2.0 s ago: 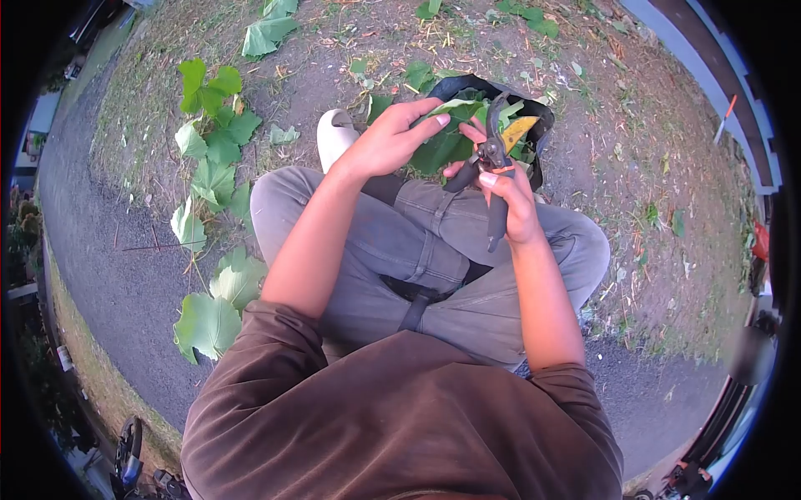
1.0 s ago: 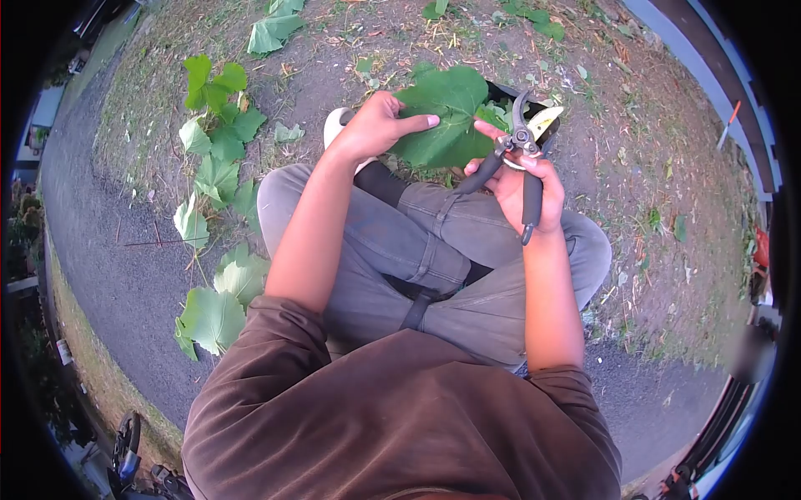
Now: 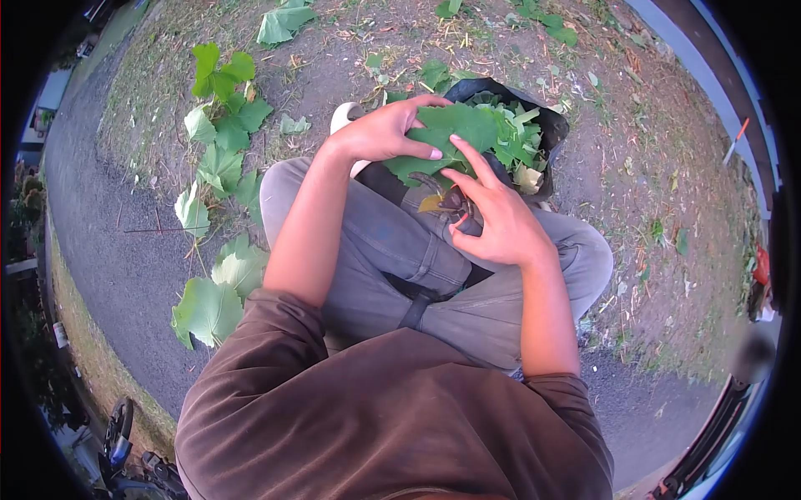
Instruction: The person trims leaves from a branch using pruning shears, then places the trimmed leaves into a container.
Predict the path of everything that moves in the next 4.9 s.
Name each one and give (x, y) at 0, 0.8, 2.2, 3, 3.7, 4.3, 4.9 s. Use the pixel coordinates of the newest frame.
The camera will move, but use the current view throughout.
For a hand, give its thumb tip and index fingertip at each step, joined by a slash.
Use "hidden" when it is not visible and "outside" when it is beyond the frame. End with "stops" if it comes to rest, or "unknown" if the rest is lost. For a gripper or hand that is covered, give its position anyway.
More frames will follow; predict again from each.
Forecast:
pruning shears with yellow blade: (453, 204) (453, 203) (490, 161) (522, 147) (516, 151) (462, 181) (504, 158)
broad dark green leaf: (441, 135) (418, 151) (439, 89) (439, 94) (458, 120) (440, 121) (443, 120)
left hand: (441, 157)/(453, 113) (437, 155)/(457, 114) (450, 97)/(460, 85) (456, 108)/(459, 100) (460, 136)/(467, 127) (434, 106)/(461, 111) (460, 130)/(465, 119)
right hand: (460, 230)/(452, 178) (460, 232)/(452, 180) (487, 186)/(467, 136) (525, 168)/(489, 129) (516, 168)/(484, 140) (456, 212)/(459, 152) (494, 187)/(485, 137)

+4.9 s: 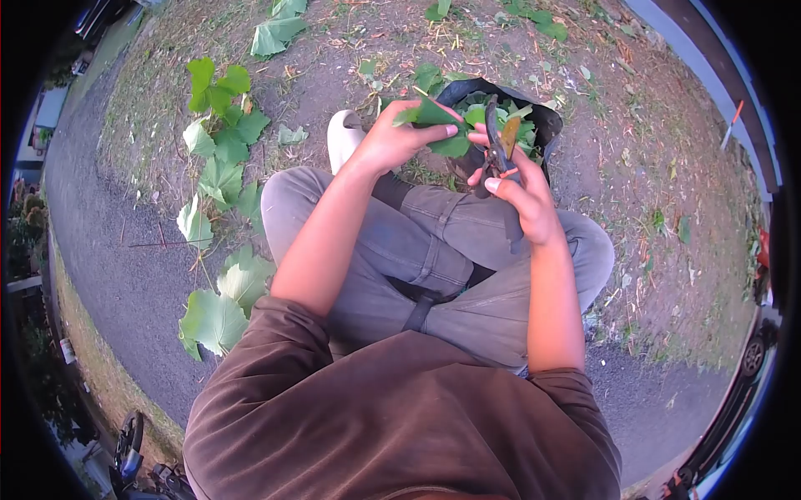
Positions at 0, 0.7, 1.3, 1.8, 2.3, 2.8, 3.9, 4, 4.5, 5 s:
pruning shears with yellow blade: (497, 156) (470, 174) (460, 173) (469, 170) (500, 162) (492, 166) (522, 158) (525, 158) (534, 158) (486, 166)
broad dark green leaf: (436, 122) (442, 112) (439, 115) (450, 104) (463, 104) (449, 97) (459, 105) (458, 109) (474, 156) (459, 139)
left hand: (453, 131)/(458, 120) (458, 127)/(453, 116) (454, 126)/(449, 117) (454, 115)/(450, 118) (461, 129)/(455, 127) (456, 119)/(439, 99) (456, 133)/(457, 77) (449, 134)/(460, 81) (463, 159)/(475, 151) (466, 130)/(464, 122)
right hand: (488, 185)/(477, 137) (462, 197)/(467, 155) (457, 203)/(472, 154) (462, 196)/(466, 153) (502, 190)/(468, 149) (483, 188)/(472, 147) (539, 189)/(481, 152) (542, 186)/(485, 154) (552, 176)/(495, 149) (472, 181)/(464, 162)

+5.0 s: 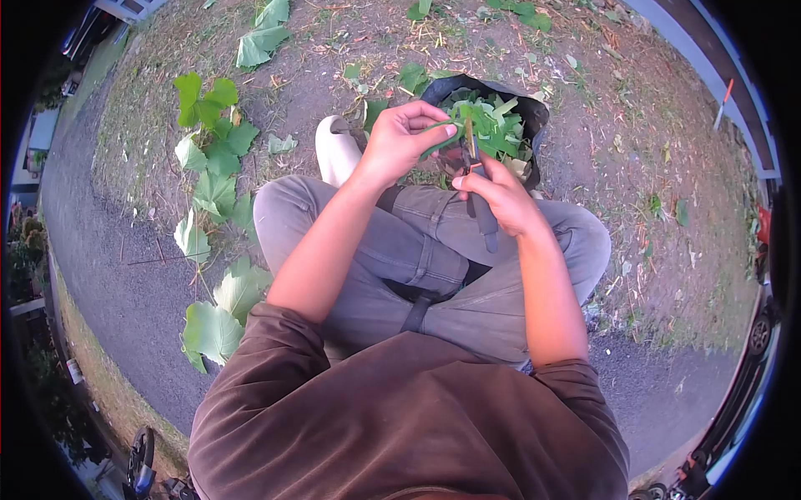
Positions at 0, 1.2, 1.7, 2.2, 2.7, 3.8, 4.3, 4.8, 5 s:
pruning shears with yellow blade: (473, 162) (481, 150) (479, 154) (497, 139) (480, 146) (483, 140) (469, 148) (479, 149) (483, 146)
broad dark green leaf: (443, 137) (441, 115) (452, 125) (451, 104) (454, 116) (450, 103) (450, 113) (455, 116) (465, 121)
left hand: (450, 127)/(447, 120) (447, 112)/(443, 101) (463, 127)/(464, 119) (453, 102)/(457, 95) (461, 116)/(468, 109) (452, 107)/(457, 93) (459, 112)/(465, 104) (467, 116)/(471, 107) (477, 121)/(482, 111)
right hand: (459, 178)/(451, 160) (477, 150)/(455, 143) (461, 155)/(455, 153) (505, 125)/(465, 133) (466, 160)/(456, 146) (491, 134)/(461, 120) (457, 169)/(452, 151) (466, 158)/(465, 153) (470, 154)/(463, 154)

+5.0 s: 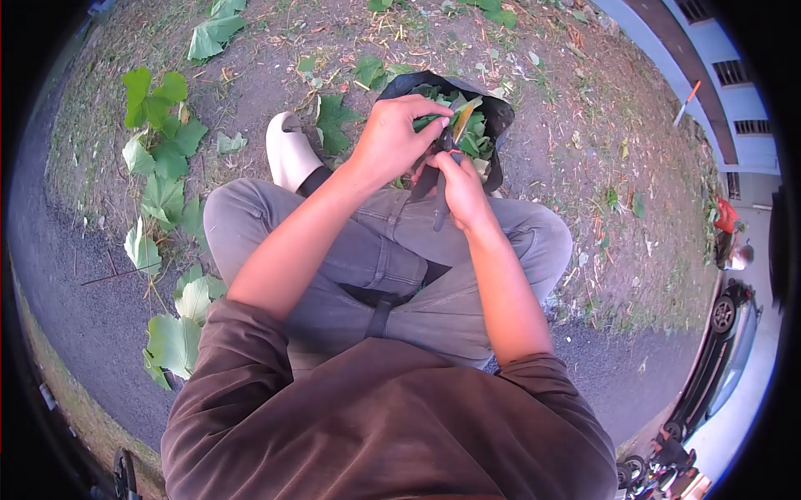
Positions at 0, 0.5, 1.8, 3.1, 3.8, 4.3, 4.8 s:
broad dark green leaf: (429, 121) (414, 102) (422, 108) (406, 93) (422, 115) (416, 99) (425, 117)
left hand: (442, 122)/(448, 111) (429, 104)/(431, 92) (431, 109)/(427, 100) (415, 95)/(416, 83) (432, 121)/(431, 110) (416, 99)/(414, 90) (431, 121)/(432, 112)
right hand: (432, 155)/(424, 154) (437, 146)/(427, 151) (424, 155)/(419, 148) (421, 154)/(413, 153) (424, 147)/(424, 155) (415, 155)/(415, 155) (421, 146)/(421, 154)

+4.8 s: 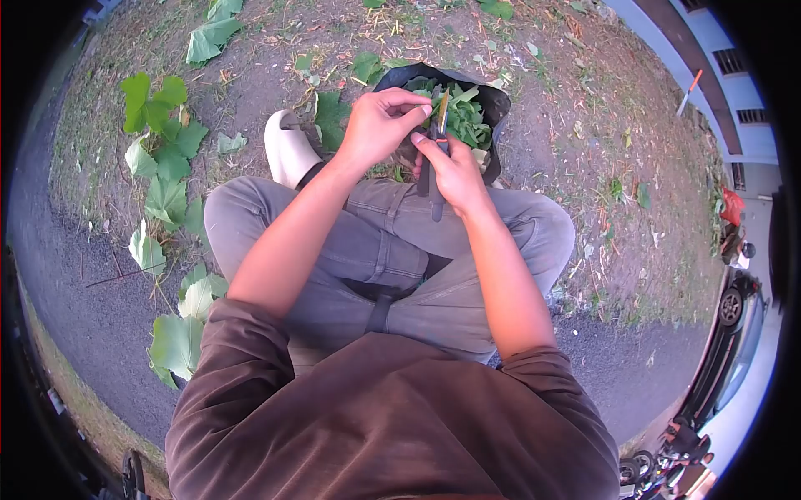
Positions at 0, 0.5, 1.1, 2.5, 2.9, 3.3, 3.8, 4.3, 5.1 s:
pruning shears with yellow blade: (437, 137) (443, 133) (434, 137) (434, 138) (448, 130) (455, 125) (435, 130) (438, 130) (371, 220)
left hand: (425, 112)/(426, 103) (419, 96)/(419, 88) (425, 109)/(425, 99) (419, 110)/(418, 98) (417, 98)/(416, 86) (438, 107)/(438, 94) (438, 98)/(440, 81) (423, 72)/(419, 65) (310, 126)/(311, 111)
right hand: (415, 138)/(416, 146) (423, 134)/(425, 147) (419, 143)/(416, 144) (416, 140)/(415, 147) (437, 128)/(425, 139) (469, 124)/(430, 119) (442, 135)/(405, 135) (448, 132)/(406, 127) (375, 240)/(362, 226)

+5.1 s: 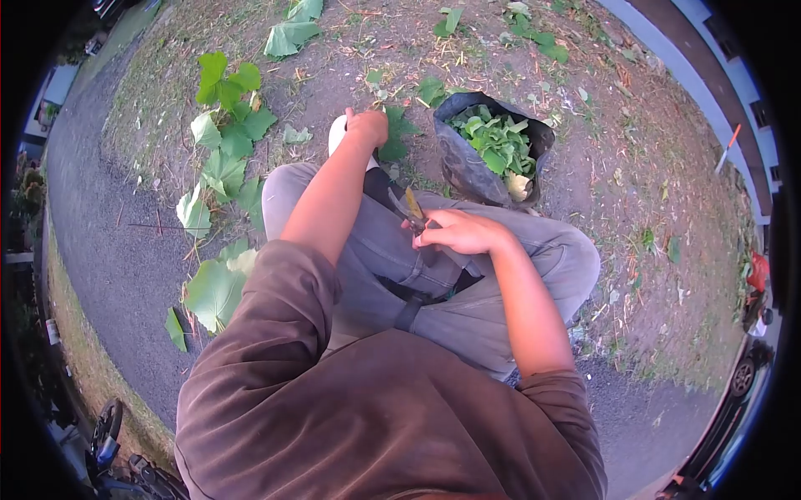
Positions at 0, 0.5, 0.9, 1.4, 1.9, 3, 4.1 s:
pruning shears with yellow blade: (418, 222) (424, 221) (388, 242) (380, 261) (382, 260) (439, 287) (440, 420)
lobed green leaf with pale underside: (396, 132) (391, 115) (373, 82) (326, 108) (313, 102) (409, 88) outside
left hand: (374, 134)/(376, 122) (383, 109)/(383, 101) (380, 102)/(380, 91) (371, 112)/(365, 104) (362, 103)/(361, 97) (435, 91)/(430, 79) (462, 141)/(452, 78)
right hand: (419, 239)/(408, 227) (424, 233)/(411, 223) (384, 263)/(387, 242) (372, 284)/(389, 249) (373, 276)/(398, 251) (434, 306)/(427, 282) (437, 445)/(410, 402)

